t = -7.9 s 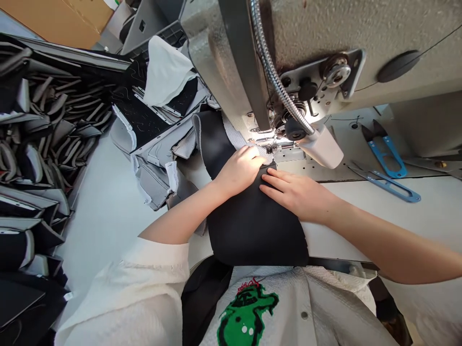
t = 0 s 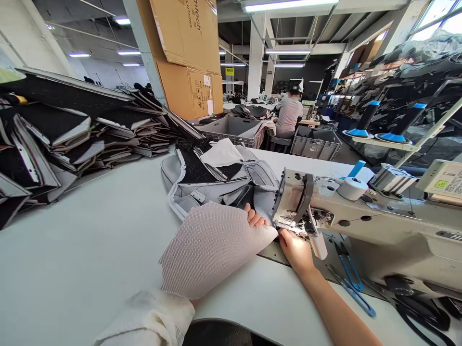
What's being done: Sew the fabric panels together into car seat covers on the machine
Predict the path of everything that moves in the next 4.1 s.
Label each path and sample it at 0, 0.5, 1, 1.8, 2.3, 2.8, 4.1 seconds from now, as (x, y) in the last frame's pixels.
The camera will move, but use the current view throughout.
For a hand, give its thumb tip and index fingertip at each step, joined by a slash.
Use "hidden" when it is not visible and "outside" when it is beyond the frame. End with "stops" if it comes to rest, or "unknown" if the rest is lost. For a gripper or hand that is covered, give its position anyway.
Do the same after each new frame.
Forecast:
black fabric panel with grey mesh backing: (213, 245) (216, 253) (249, 297) (250, 292) (248, 290) (245, 293) (251, 309)
grey and black car seat cover: (217, 181) (217, 181) (217, 181) (217, 181) (217, 181) (217, 181) (184, 227)
right hand: (284, 236)/(279, 236) (282, 236)/(281, 238) (282, 245)/(279, 247) (286, 264)/(273, 243) (283, 260)/(272, 247) (286, 265)/(273, 244) (240, 237)/(241, 231)

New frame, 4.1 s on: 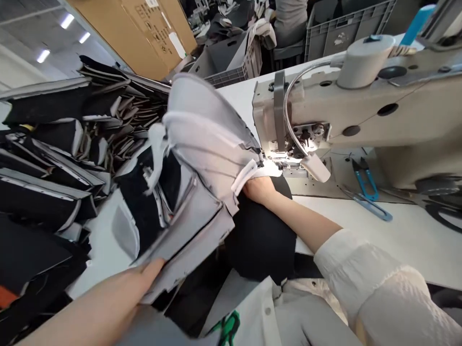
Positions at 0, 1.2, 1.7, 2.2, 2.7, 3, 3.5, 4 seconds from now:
black fabric panel with grey mesh backing: (261, 231) (256, 209) (256, 213) (248, 218) (242, 220) (242, 223) (247, 217) (253, 208)
grey and black car seat cover: (184, 187) (201, 184) (203, 180) (205, 183) (204, 187) (205, 189) (205, 191) (194, 195)
right hand: (239, 183)/(242, 177) (277, 221)/(259, 208) (282, 215)/(263, 203) (265, 213)/(251, 205) (253, 216)/(243, 207) (251, 214)/(240, 210) (253, 215)/(243, 211) (255, 226)/(243, 219)

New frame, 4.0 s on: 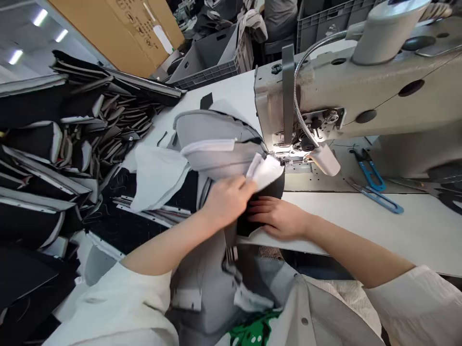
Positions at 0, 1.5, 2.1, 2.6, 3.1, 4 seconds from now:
black fabric panel with grey mesh backing: (256, 207) (262, 218) (269, 196) (277, 190) (274, 191) (271, 189)
grey and black car seat cover: (191, 197) (208, 193) (214, 190) (213, 186) (206, 195) (214, 188)
left hand: (240, 183)/(249, 182) (265, 200)/(276, 184) (276, 176)/(283, 172) (282, 182)/(280, 176) (252, 198)/(269, 182) (264, 191)/(269, 179)
right hand: (260, 226)/(247, 219) (273, 223)/(263, 214) (277, 209)/(267, 199) unknown

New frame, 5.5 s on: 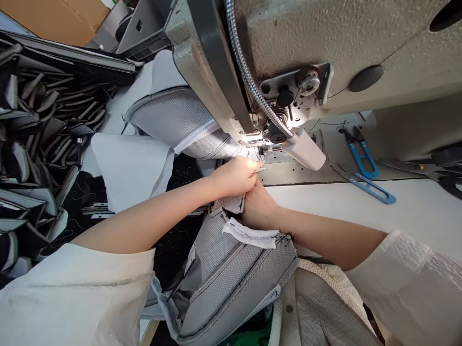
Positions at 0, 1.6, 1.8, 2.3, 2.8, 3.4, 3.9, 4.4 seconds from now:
black fabric panel with grey mesh backing: (162, 75) (179, 64) (178, 53) (155, 72) (116, 171) (88, 206) (117, 198) (127, 199)
grey and black car seat cover: (188, 190) (165, 213) (161, 221) (129, 225) (55, 275) (61, 308) (65, 295) (69, 277)
left hand: (252, 173)/(262, 163) (250, 174)/(257, 170) (248, 171)/(254, 162) (203, 177)/(214, 165) (133, 264)/(151, 248) (159, 235)/(150, 240) (191, 218)/(196, 216) (198, 223)/(209, 223)
right hand: (231, 207)/(227, 196) (250, 200)/(243, 198) (270, 220)/(257, 214) (267, 215)/(254, 212) (204, 176)/(192, 156) (197, 192)/(197, 189) (178, 211)/(204, 207) (191, 174)/(209, 187)

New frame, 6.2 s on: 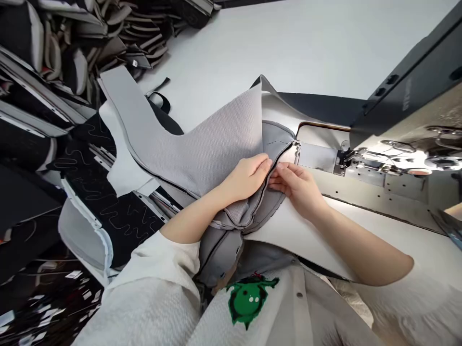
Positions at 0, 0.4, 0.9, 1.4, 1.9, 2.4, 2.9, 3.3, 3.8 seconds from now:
black fabric panel with grey mesh backing: (206, 149) (209, 147) (216, 143) (223, 139) (228, 132) (231, 134) (231, 135) (235, 134) (232, 131)
grey and black car seat cover: (148, 202) (149, 195) (160, 189) (162, 189) (163, 180) (177, 172) (178, 169) (184, 168) (174, 173)
left hand: (272, 161)/(261, 174) (273, 166)/(262, 176) (271, 166)/(265, 175) (274, 166)/(273, 172) (290, 154)/(280, 162) (289, 153)/(277, 162) (288, 156)/(277, 165) (288, 156)/(278, 164) (288, 156)/(281, 161)
right hand: (275, 166)/(274, 173) (275, 166)/(275, 172) (277, 168)/(277, 173) (279, 164)/(283, 173) (292, 157)/(291, 165) (293, 156)/(293, 169) (292, 154)/(292, 163) (293, 154)/(293, 162) (289, 156)/(291, 164)

